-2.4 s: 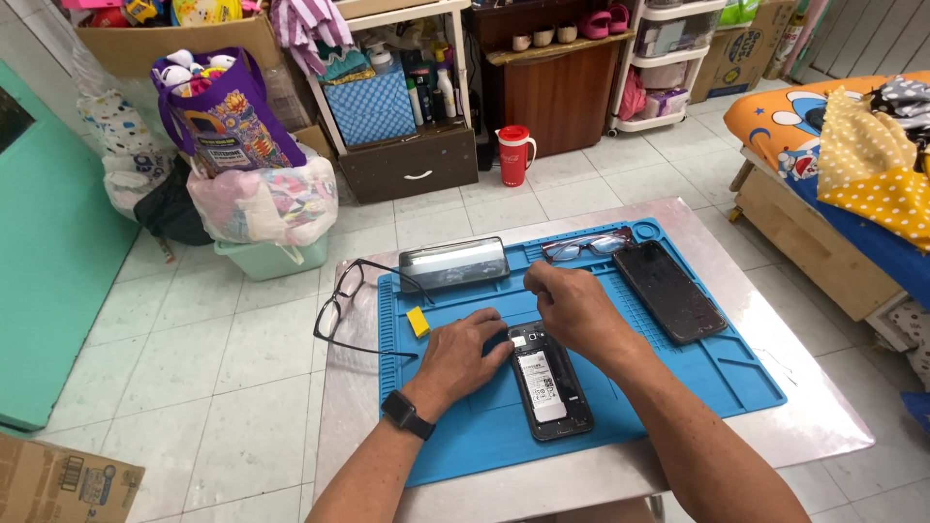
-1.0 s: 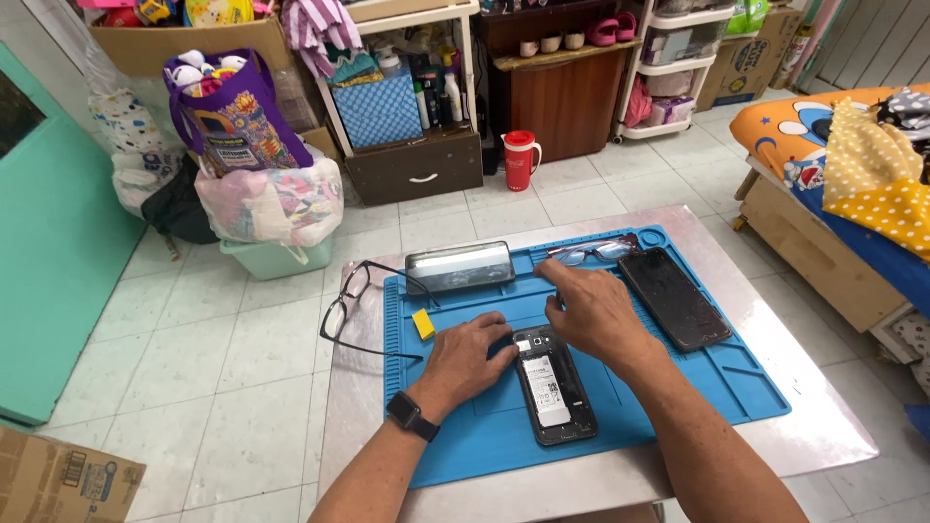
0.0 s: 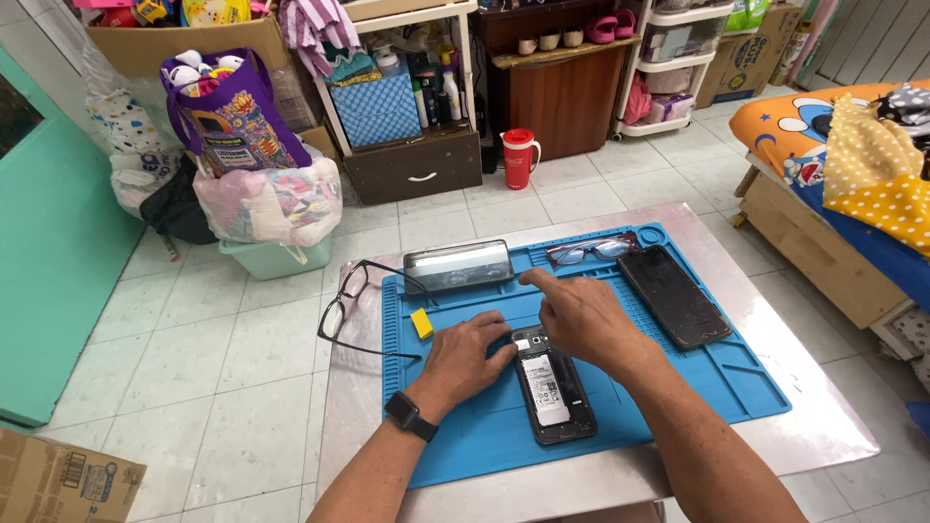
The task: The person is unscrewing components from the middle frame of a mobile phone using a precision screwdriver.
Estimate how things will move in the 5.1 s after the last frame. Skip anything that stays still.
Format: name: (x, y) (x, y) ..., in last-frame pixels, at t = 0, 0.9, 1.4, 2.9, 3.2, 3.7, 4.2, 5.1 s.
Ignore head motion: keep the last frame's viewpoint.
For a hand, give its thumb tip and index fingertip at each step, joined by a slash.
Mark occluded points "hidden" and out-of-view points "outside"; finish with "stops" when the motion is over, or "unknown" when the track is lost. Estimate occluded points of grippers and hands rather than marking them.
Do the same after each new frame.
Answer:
right hand: (552, 302)/(525, 283) (552, 295)/(534, 279) (550, 299)/(528, 273) (560, 287)/(547, 264) (560, 292)/(539, 267) (558, 290)/(546, 263) (557, 296)/(536, 266) (556, 292)/(538, 269)

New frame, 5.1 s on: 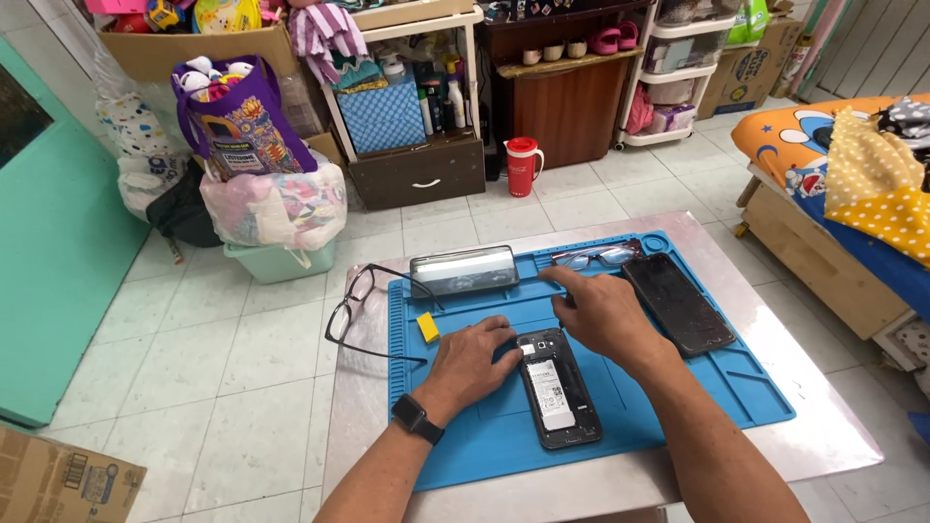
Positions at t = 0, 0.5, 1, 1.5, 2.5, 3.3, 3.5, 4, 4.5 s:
right hand: (562, 297)/(544, 275) (567, 307)/(541, 268) (565, 298)/(546, 271) (563, 299)/(545, 282) (554, 292)/(555, 291) (554, 291)/(558, 296) (560, 293)/(564, 293) (557, 298)/(575, 312) (550, 292)/(569, 312)

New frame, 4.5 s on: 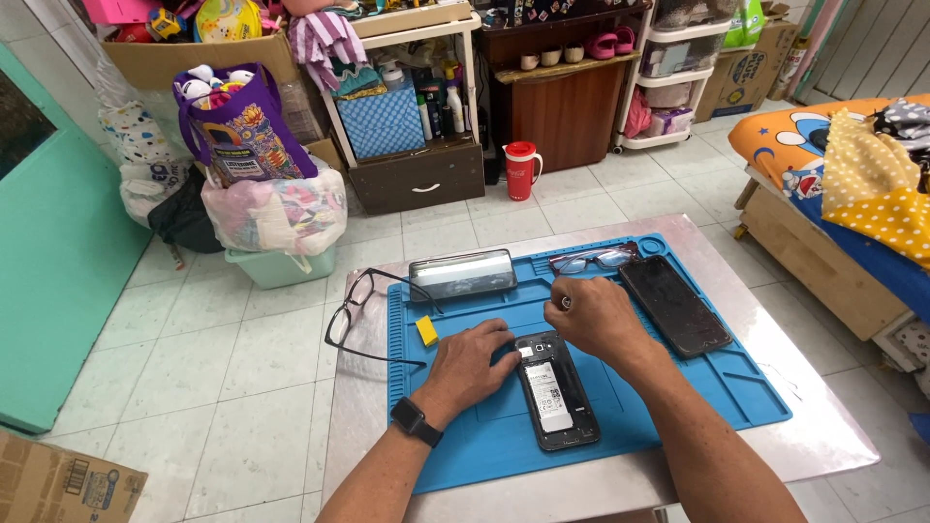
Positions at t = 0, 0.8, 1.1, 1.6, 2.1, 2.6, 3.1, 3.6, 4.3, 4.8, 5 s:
right hand: (548, 294)/(567, 313) (553, 299)/(568, 313) (545, 300)/(561, 318) (536, 303)/(551, 315) (552, 295)/(549, 282) (548, 297)/(553, 277) (558, 284)/(562, 266) (551, 286)/(548, 274) (558, 295)/(542, 271) stops

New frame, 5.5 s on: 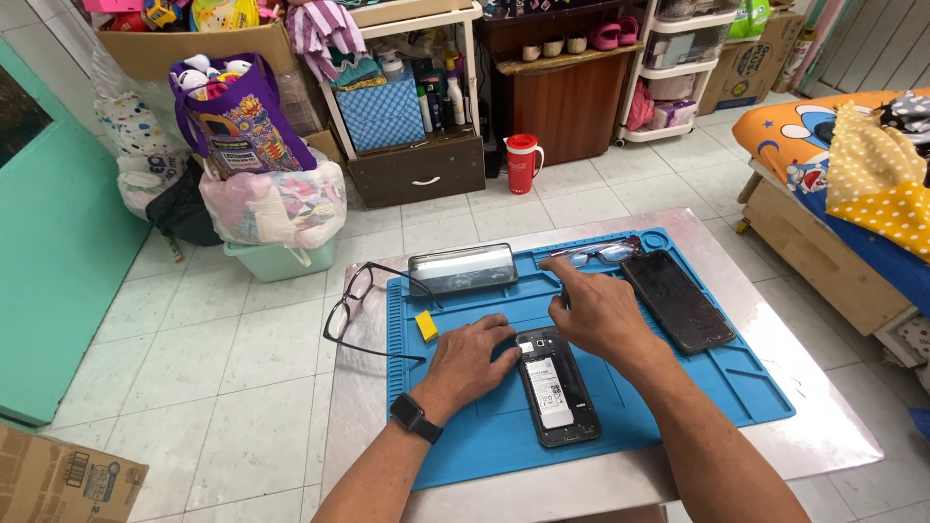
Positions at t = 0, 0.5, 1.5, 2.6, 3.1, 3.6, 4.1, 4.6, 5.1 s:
right hand: (561, 299)/(544, 269) (549, 289)/(540, 279) (557, 296)/(540, 273) (548, 299)/(533, 289) (543, 306)/(517, 286) (546, 291)/(532, 262) (553, 291)/(539, 259) (557, 294)/(536, 266) (555, 292)/(539, 270)

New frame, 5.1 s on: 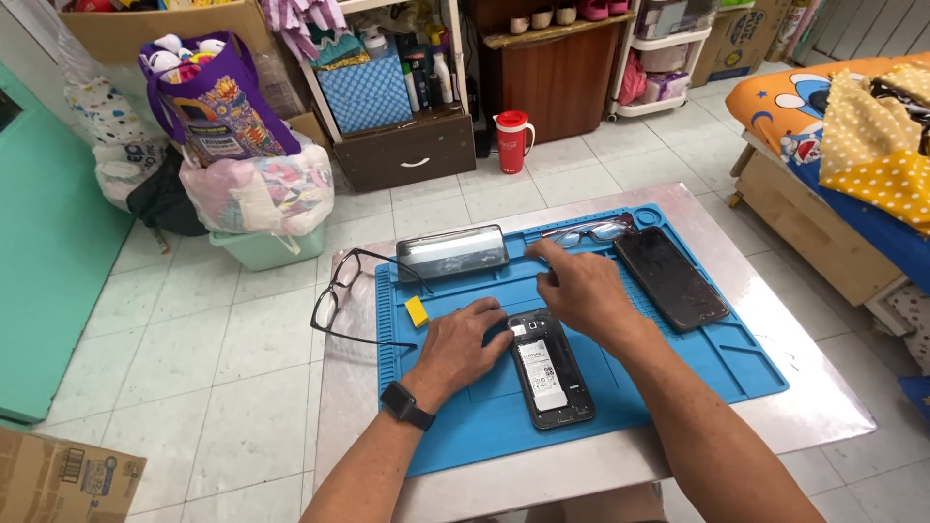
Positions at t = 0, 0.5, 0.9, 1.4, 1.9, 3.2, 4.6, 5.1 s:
right hand: (547, 275)/(531, 252) (544, 277)/(531, 250) (546, 280)/(527, 245) (537, 291)/(508, 252) (535, 274)/(530, 249) (548, 282)/(533, 258) (554, 264)/(547, 259) (549, 281)/(551, 272)

